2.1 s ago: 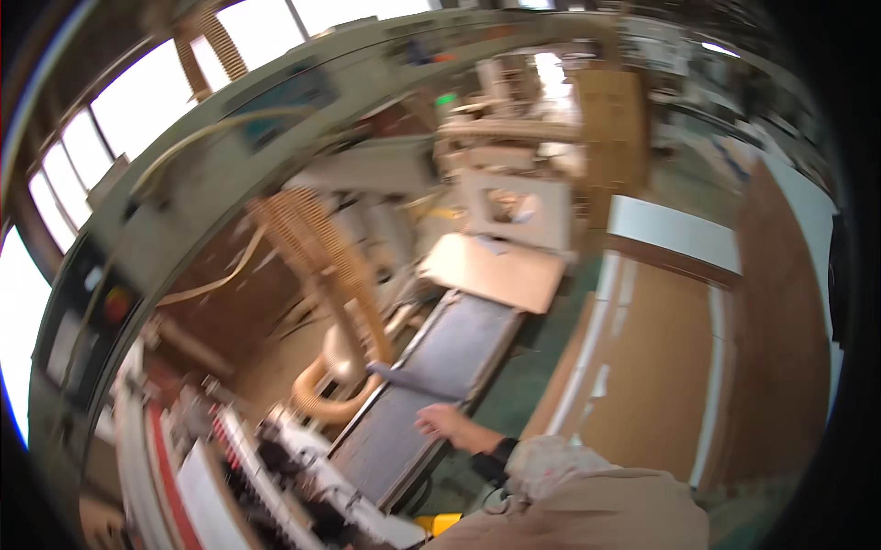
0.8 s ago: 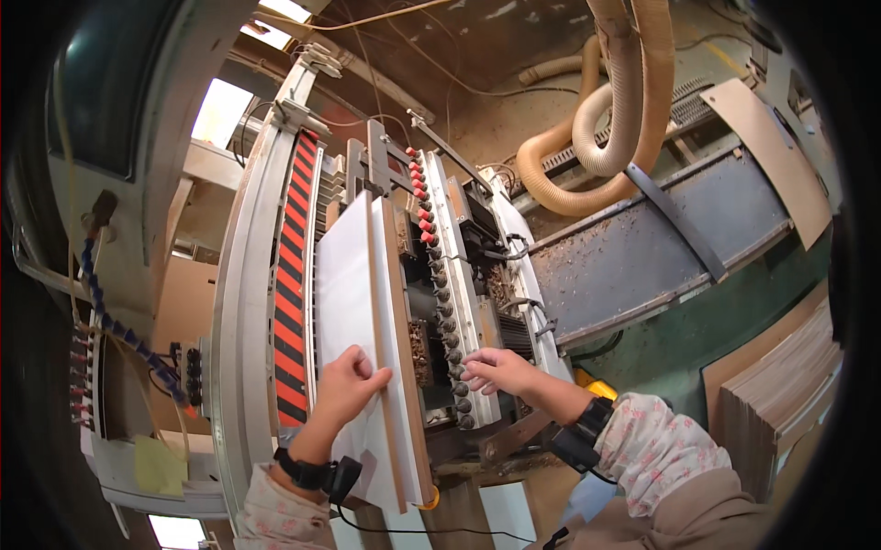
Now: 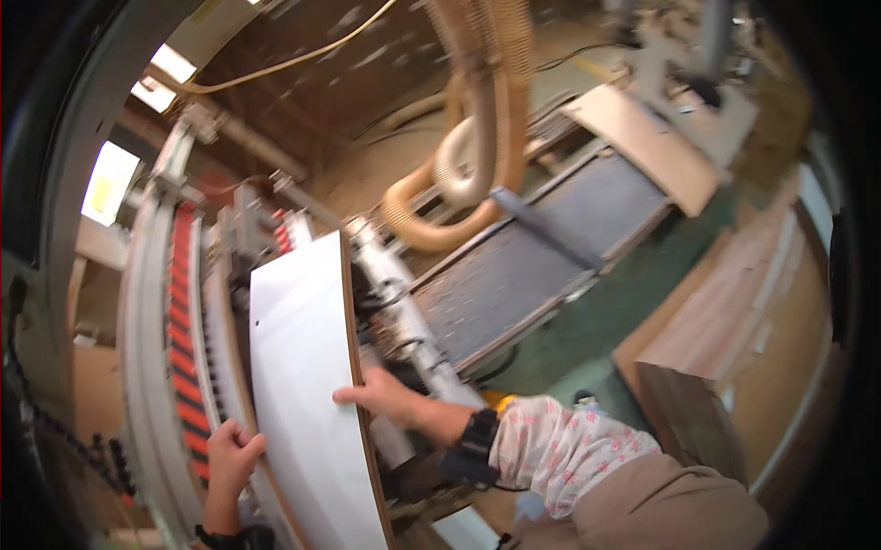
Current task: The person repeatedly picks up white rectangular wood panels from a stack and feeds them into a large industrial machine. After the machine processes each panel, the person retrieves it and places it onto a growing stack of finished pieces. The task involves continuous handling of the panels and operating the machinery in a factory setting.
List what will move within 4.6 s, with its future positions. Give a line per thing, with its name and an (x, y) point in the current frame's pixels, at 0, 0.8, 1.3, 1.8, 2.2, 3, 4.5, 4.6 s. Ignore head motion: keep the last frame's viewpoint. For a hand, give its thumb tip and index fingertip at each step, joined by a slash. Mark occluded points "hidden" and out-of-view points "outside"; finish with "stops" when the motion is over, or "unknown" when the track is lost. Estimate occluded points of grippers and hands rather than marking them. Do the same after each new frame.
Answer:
white rectangular wood panel: (237, 378) hidden hidden hidden hidden hidden (284, 461) (284, 461)
left hand: (259, 441)/(243, 448) (726, 352)/(721, 362) (798, 183)/(791, 182) (790, 157)/(782, 167) (787, 194)/(784, 179) (796, 196)/(790, 185) (694, 389)/(679, 381) (676, 415)/(661, 404)

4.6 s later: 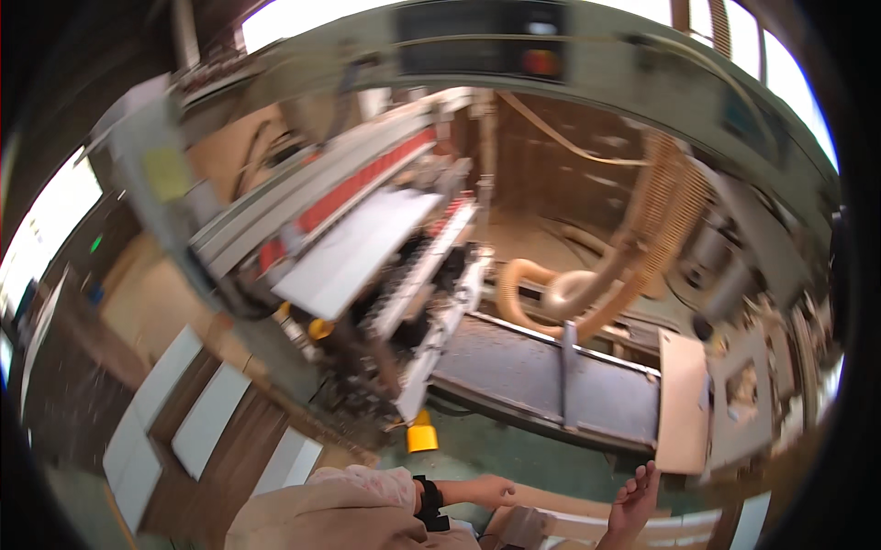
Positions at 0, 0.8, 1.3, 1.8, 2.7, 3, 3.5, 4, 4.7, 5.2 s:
white rectangular wood panel: hidden (268, 464) (287, 472) (286, 473) (276, 463) (269, 418) (351, 310) (362, 251) (363, 250) (376, 258)
left hand: (514, 504)/(513, 494) (281, 542)/(286, 547) (283, 525)/(288, 533) (280, 527)/(283, 538) outside (217, 520)/(211, 508) (275, 405)/(283, 403) (310, 330)/(310, 335) (300, 313)/(308, 316) (317, 301)/(321, 297)
right hand: (660, 472)/(652, 464) (340, 451)/(344, 454) (330, 451)/(336, 442) (330, 452)/(335, 444) (342, 444)/(350, 445) (339, 422)/(350, 413) (433, 277)/(439, 273) (406, 232)/(431, 234) (427, 228)/(429, 232) (421, 243)/(431, 235)

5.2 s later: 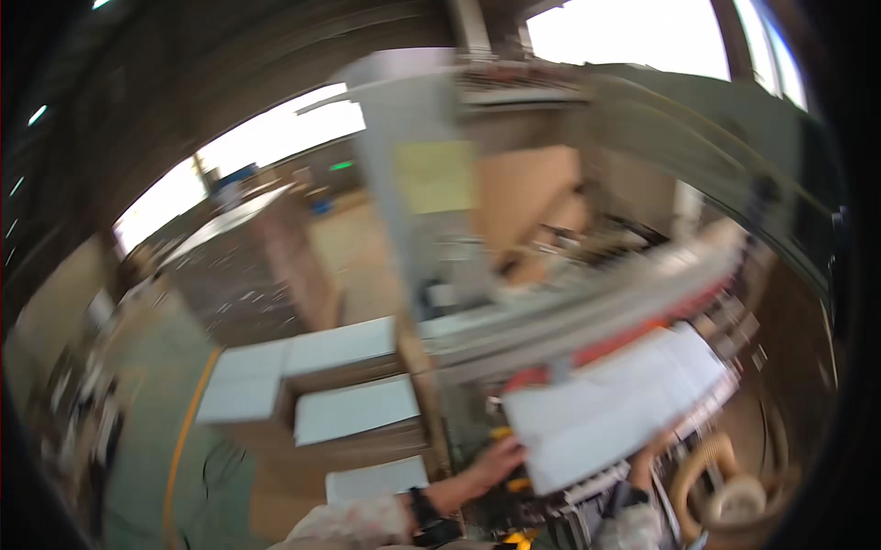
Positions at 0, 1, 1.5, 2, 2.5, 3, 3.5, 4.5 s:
white rectangular wood panel: (613, 408) (641, 418) (619, 408) (629, 400) (629, 400) (640, 401) (651, 397) (664, 393)
left hand: (527, 451)/(534, 440) (493, 499)/(508, 492) (430, 509)/(435, 513) (485, 541)/(494, 538) (628, 463)/(619, 440) (629, 433)/(622, 418) (637, 414)/(641, 398) (646, 399)/(653, 382)
right hand: (666, 425)/(678, 417) (679, 446)/(692, 437) (652, 452)/(659, 450) outside outside outside (625, 471)/(613, 463) (653, 430)/(640, 416)

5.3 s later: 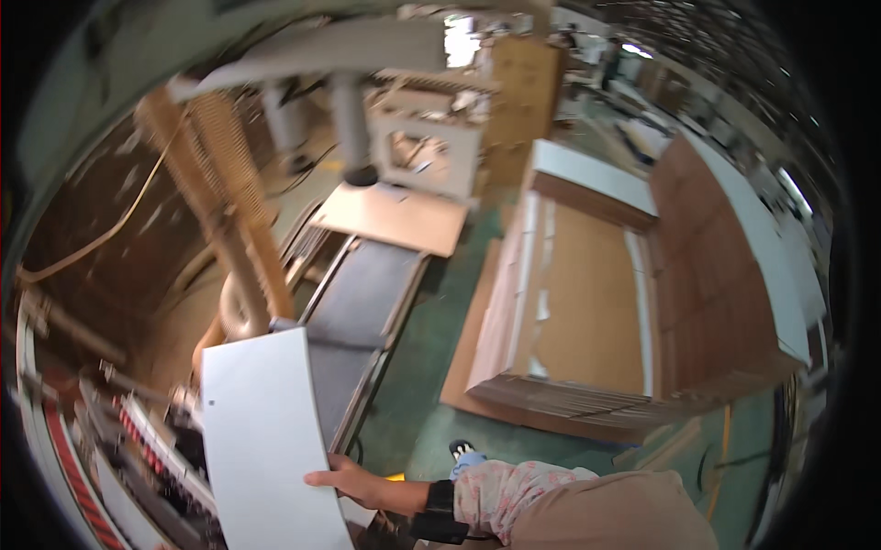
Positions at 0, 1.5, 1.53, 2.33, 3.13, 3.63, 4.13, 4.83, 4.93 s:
white rectangular wood panel: (268, 447) (593, 180) (593, 180) (596, 183) (597, 181) stops
left hand: outside (521, 157)/(515, 171) (521, 156)/(515, 171) (531, 177)/(524, 167) (530, 178)/(526, 172) (526, 180)/(526, 180) stops
right hand: (309, 474)/(301, 467) (640, 205)/(636, 206) (640, 204)/(635, 205) (636, 222)/(641, 225) (627, 226)/(628, 227) (638, 297)/(634, 296) (639, 321)/(634, 324) (624, 320)/(619, 320) (622, 322)/(617, 321)

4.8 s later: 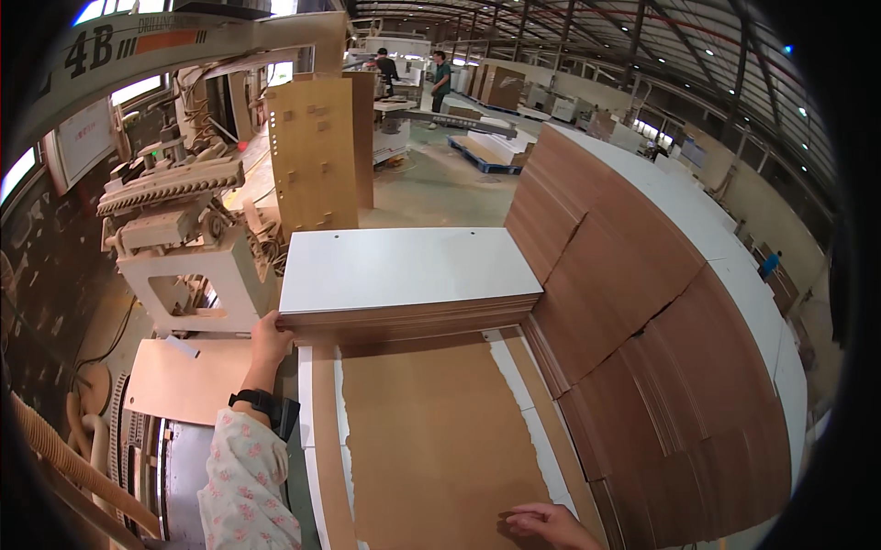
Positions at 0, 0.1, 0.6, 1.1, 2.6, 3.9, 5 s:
left hand: (288, 332)/(283, 323) (291, 334)/(284, 321) outside/(251, 546) outside outside unknown
right hand: (521, 520)/(513, 513) (518, 524)/(510, 517) (407, 547)/(391, 544) unknown

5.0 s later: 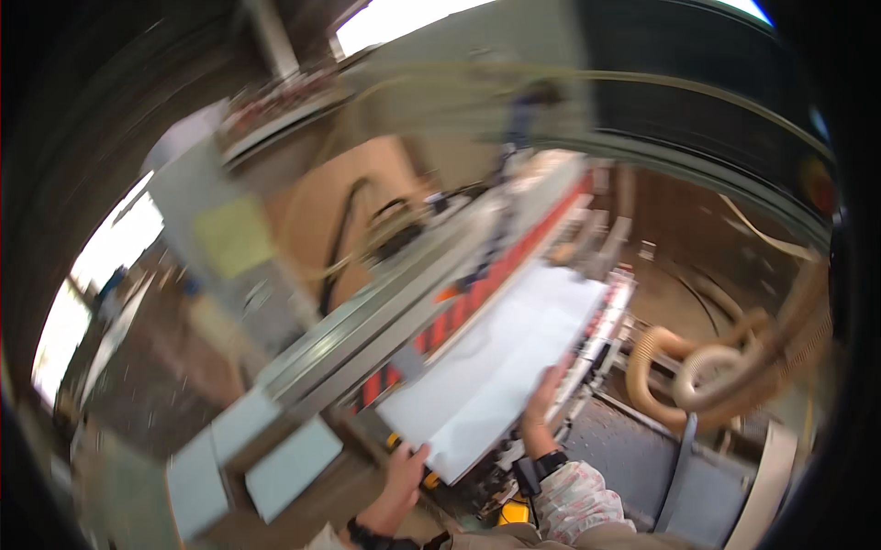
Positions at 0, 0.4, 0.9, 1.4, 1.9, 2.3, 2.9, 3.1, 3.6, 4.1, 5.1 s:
white rectangular wood panel: (489, 368) (489, 381) (342, 421) (342, 421) (342, 421) (342, 421) (342, 421) (342, 421) (342, 421) hidden hidden
white rectangular wood panel: (293, 467) (293, 467) (293, 467) (281, 463) (279, 463) (298, 476) (367, 491) (436, 465) (493, 386) (497, 364) (513, 370)
left hand: (427, 444)/(430, 441) (425, 457)/(435, 451) (311, 530)/(317, 529) (281, 508)/(274, 509) (273, 515)/(273, 517) outside (321, 506)/(336, 504) (341, 507)/(356, 502) (400, 460)/(388, 453) (432, 444)/(431, 442) (426, 474)/(440, 470)
right hand: (557, 369)/(566, 357) (558, 367)/(572, 347) (385, 463)/(397, 454) (354, 447)/(360, 441) (356, 441)/(362, 436) (351, 466)/(355, 458) (493, 514)/(490, 496) (578, 426)/(576, 412) (528, 382)/(565, 375) (552, 346)/(583, 342) (564, 385)/(580, 373)

